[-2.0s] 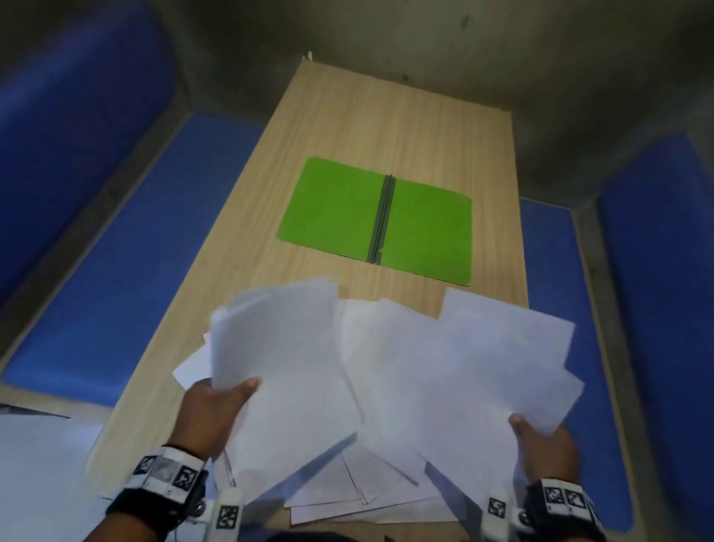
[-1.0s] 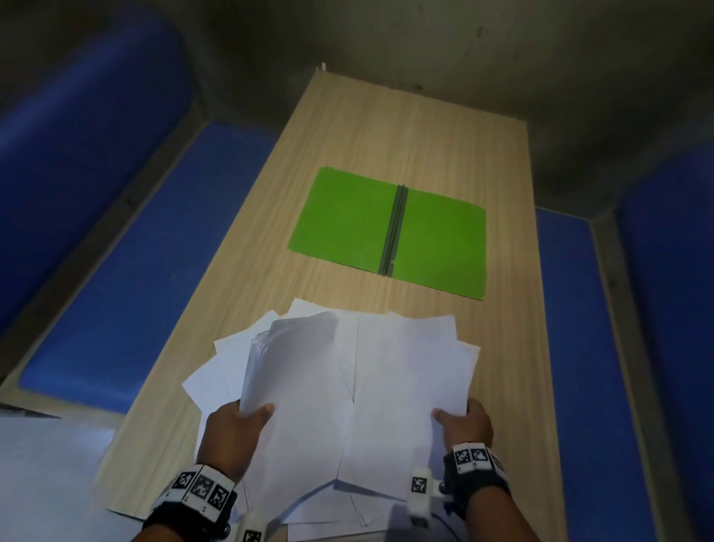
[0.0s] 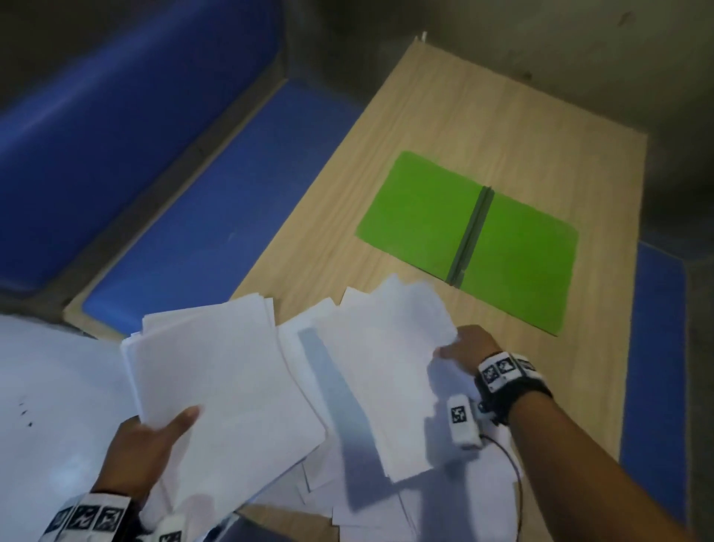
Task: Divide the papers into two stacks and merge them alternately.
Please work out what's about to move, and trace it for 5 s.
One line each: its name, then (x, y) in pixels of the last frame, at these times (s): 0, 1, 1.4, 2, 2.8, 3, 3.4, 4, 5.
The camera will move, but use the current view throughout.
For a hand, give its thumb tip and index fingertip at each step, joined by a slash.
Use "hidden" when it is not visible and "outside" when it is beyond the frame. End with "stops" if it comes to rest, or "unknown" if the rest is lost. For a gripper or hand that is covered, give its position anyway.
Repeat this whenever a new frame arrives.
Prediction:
stack of white papers: (221, 400) (223, 406) (183, 415) (199, 412) (229, 399) (234, 400) (233, 395) (255, 405) (240, 408)
stack of white papers: (390, 371) (376, 393) (478, 335) (331, 394) (400, 410) (398, 417) (500, 403) (479, 414) (441, 392)
left hand: (199, 406)/(184, 421) (200, 410)/(187, 422) (160, 421)/(145, 437) (183, 422)/(163, 445) (206, 409)/(183, 427) (214, 405)/(189, 423) (211, 399)/(194, 412) (230, 406)/(213, 419) (214, 406)/(199, 420)
right hand: (438, 347)/(448, 344) (414, 396)/(428, 390) (501, 366)/(504, 364) (362, 397)/(393, 370) (464, 413)/(473, 389) (461, 419)/(462, 401) (541, 427)/(547, 415) (524, 424)/(528, 422) (482, 396)/(488, 385)

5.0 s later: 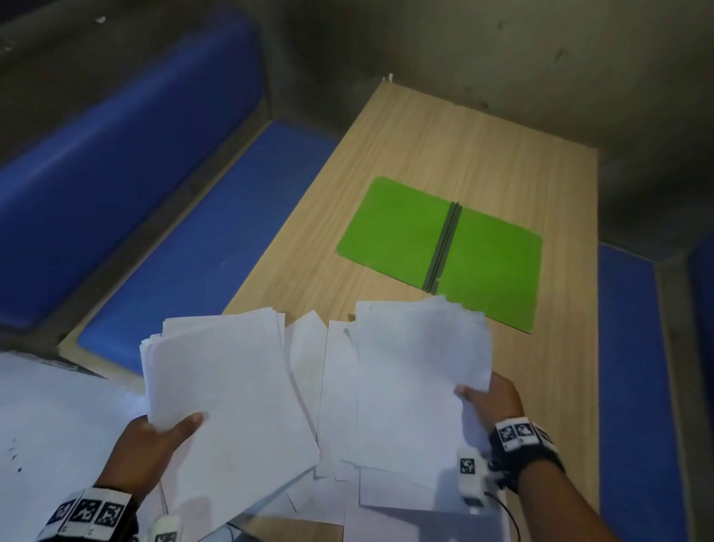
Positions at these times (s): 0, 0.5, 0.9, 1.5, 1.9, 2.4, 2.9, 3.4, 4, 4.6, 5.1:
stack of white papers: (229, 413) (234, 412) (200, 389) (316, 428) (309, 425) (296, 423) (269, 390) (381, 422) (453, 372) (450, 392) (486, 415)
stack of white papers: (422, 391) (368, 388) (432, 336) (511, 398) (551, 396) (392, 433) (453, 425) (412, 418) hidden hidden hidden
left hand: (204, 412)/(190, 427) (210, 414)/(196, 427) (181, 395)/(167, 405) (285, 414)/(278, 424) (281, 415)/(266, 420) (282, 416)/(268, 421) (244, 388)/(234, 398) (333, 395)/(336, 404) (419, 406)/(402, 391) (421, 386)/(410, 351) (453, 382)/(431, 354)
right hand: (459, 390)/(465, 380) (409, 382)/(414, 380) (456, 353)/(468, 345) (520, 408)/(503, 441) (598, 410)/(564, 394) (426, 435)/(448, 430) (497, 431)/(499, 420) (449, 427)/(455, 408) (500, 425)/(505, 377) (468, 414)/(505, 386) (524, 432)/(558, 412)

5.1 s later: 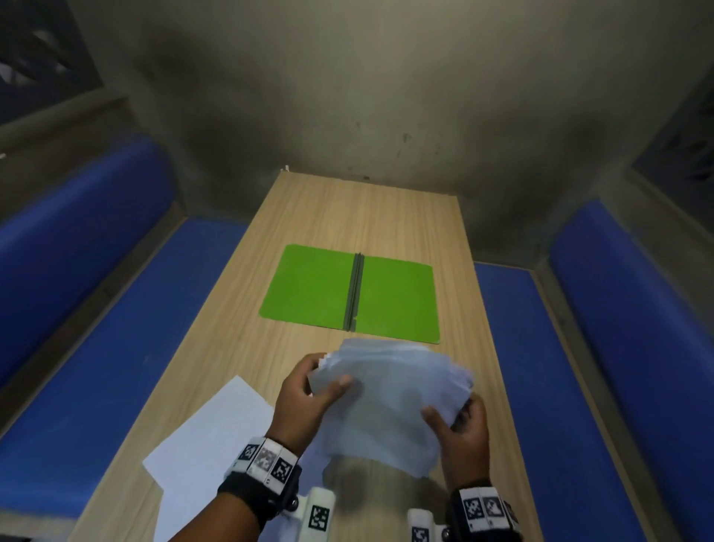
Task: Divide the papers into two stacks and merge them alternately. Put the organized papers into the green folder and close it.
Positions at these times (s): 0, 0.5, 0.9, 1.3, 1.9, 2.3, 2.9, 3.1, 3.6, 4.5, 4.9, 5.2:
stack of white papers: (388, 402) (393, 409) (389, 418) (392, 418) (392, 423) (346, 403) (116, 494) outside outside (102, 468) (204, 433) (253, 437)
loose white paper sheets: (214, 453) (214, 453) (214, 453) (214, 453) (214, 453) (215, 457) (216, 460) (191, 474) (157, 468) (246, 484) (218, 400) (282, 388)
left hand: (351, 379)/(336, 366) (349, 348)/(330, 374) (336, 356)/(337, 368) (354, 392)/(337, 365) (369, 428)/(359, 407) (317, 383)/(307, 376) (73, 524)/(64, 523) outside outside (66, 495)/(54, 495) (187, 457)/(179, 452) (264, 444)/(260, 441)
right hand: (418, 405)/(446, 386) (451, 376)/(449, 387) (464, 387)/(454, 396) (438, 397)/(443, 388) (401, 432)/(420, 422) (381, 394)/(386, 375) (247, 442)/(283, 406) (252, 464)/(282, 422) (268, 437)/(278, 427) (342, 474)/(329, 443) (367, 430)/(355, 393) (361, 419)/(360, 406)

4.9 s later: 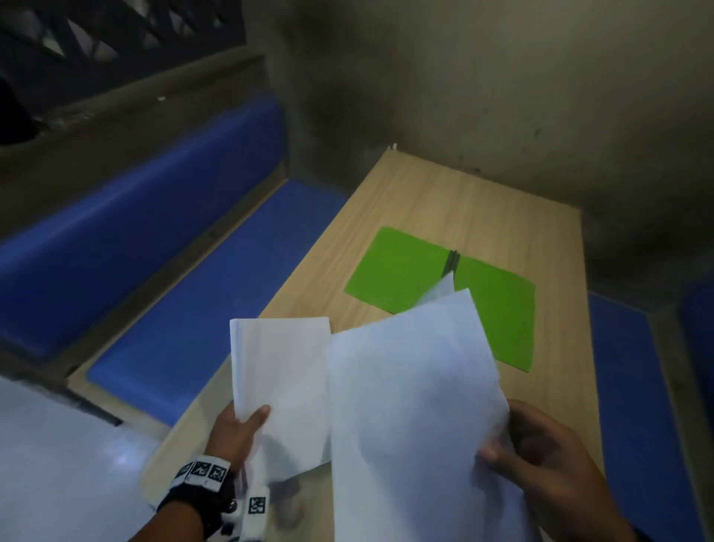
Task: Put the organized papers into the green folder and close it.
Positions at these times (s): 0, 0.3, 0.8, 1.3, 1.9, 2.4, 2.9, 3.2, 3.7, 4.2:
green folder: (444, 279) (444, 279) (444, 279) (444, 279) (444, 279) (444, 279) (444, 279) (444, 279) (437, 320) (398, 421)
stack of white papers: (283, 391) (329, 412) (422, 439) (446, 402) (451, 397) (443, 398) (454, 367) (487, 391) (511, 425) (463, 445)
loose white paper sheets: (418, 425) (419, 409) hidden hidden hidden hidden hidden hidden hidden hidden
left hand: (267, 409)/(260, 401) (340, 423)/(333, 417) (372, 404)/(386, 422) (419, 396)/(399, 359) (397, 345)/(401, 356) (408, 409)/(407, 385) (434, 339)/(426, 328) (444, 314)/(429, 304) (416, 372)/(412, 350) (351, 541)/(347, 498)
right hand: (479, 463)/(469, 416) (457, 439)/(455, 424) (454, 462)/(478, 429) (459, 424)/(495, 404) (527, 388)/(512, 392) (455, 415)/(473, 407) (493, 407)/(498, 388) (514, 447)/(530, 422) (537, 479)/(555, 462) (494, 500)/(507, 484)

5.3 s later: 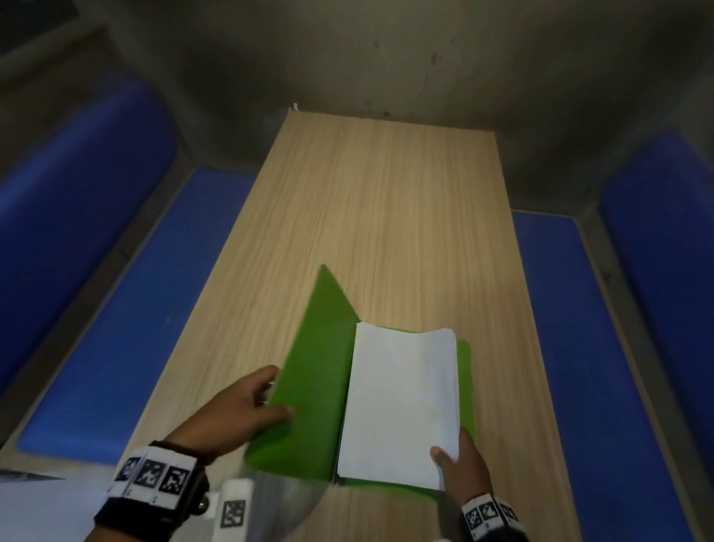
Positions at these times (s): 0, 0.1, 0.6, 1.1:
green folder: (348, 397) (387, 404) (411, 408) (366, 394)
left hand: (294, 405)/(300, 385) (339, 419)/(339, 404) (355, 433)/(332, 400) (306, 430)/(300, 407)
right hand: (435, 448)/(450, 428) (432, 449)/(449, 429) (494, 422)/(458, 441) (403, 440)/(405, 426)

